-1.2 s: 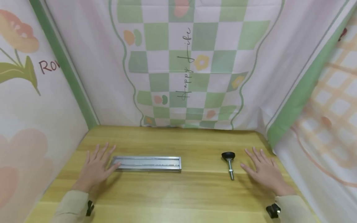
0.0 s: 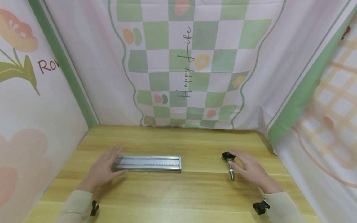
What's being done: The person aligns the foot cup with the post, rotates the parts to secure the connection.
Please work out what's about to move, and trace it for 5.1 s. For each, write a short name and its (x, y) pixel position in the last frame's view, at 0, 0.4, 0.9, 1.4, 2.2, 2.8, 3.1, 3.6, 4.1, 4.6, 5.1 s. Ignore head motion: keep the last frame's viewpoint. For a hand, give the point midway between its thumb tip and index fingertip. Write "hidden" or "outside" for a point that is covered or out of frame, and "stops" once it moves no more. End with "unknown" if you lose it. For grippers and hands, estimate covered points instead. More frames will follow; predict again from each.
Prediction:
silver aluminum post: (147, 164) (147, 164) (147, 164) (147, 164) (150, 163) (151, 164) (151, 163) (151, 164) (153, 163) (157, 160) (160, 156)
left hand: (131, 159) (134, 163) (136, 163) (136, 163) (138, 163) (139, 164) (141, 163) (143, 165) (143, 164) (147, 162) (150, 160)
right hand: (237, 157) (226, 158) (214, 160) (198, 164) (183, 164) (183, 165) (182, 165) (183, 166) (184, 165) (187, 160) (187, 154)

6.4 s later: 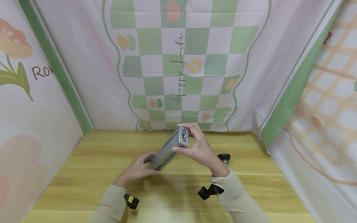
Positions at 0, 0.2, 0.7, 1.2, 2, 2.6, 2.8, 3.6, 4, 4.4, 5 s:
silver aluminum post: (168, 150) (171, 149) (175, 153) (179, 154) (180, 154) (180, 153) (180, 153) (182, 153) stops
left hand: (166, 163) (170, 164) (182, 166) (187, 166) (189, 158) (189, 155) (189, 155) (190, 156) (189, 158) (187, 157) (187, 155)
right hand: (183, 137) (183, 135) (184, 133) (184, 130) (186, 129) (186, 129) (187, 129) (196, 127) (195, 130) (196, 132) (195, 133)

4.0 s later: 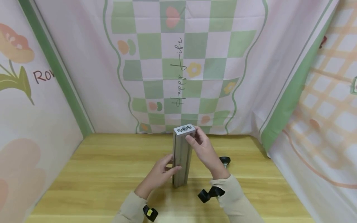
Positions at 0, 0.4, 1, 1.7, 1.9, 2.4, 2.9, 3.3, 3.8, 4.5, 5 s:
left hand: (188, 160) (187, 159) (187, 157) (187, 143) stops
right hand: (194, 132) (195, 135) (195, 135) (194, 135) (194, 135) (194, 135) (197, 135) (206, 139) (220, 142) (228, 153) (226, 157)

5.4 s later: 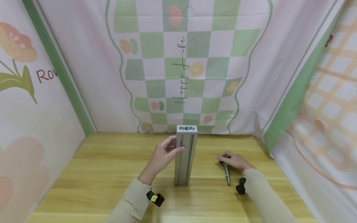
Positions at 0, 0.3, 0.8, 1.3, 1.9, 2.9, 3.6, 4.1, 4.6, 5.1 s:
black foot cup with threaded bolt: (226, 167) (228, 166) (229, 163) (231, 149) (226, 131) (219, 112) (204, 105) (195, 105) (193, 105) (190, 104)
right hand: (227, 158) (229, 157) (233, 153) (236, 140) (231, 120) (223, 97) (212, 89) (201, 92) (196, 94) (192, 97)

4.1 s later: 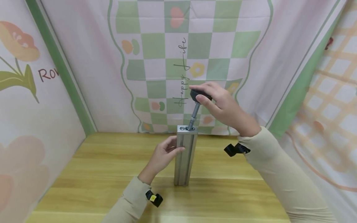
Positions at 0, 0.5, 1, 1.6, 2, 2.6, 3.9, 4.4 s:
black foot cup with threaded bolt: (197, 106) (193, 107) (191, 107) (190, 108) stops
right hand: (202, 93) (197, 95) (193, 98) (192, 100) (193, 98) (192, 100) (193, 96) (190, 99)

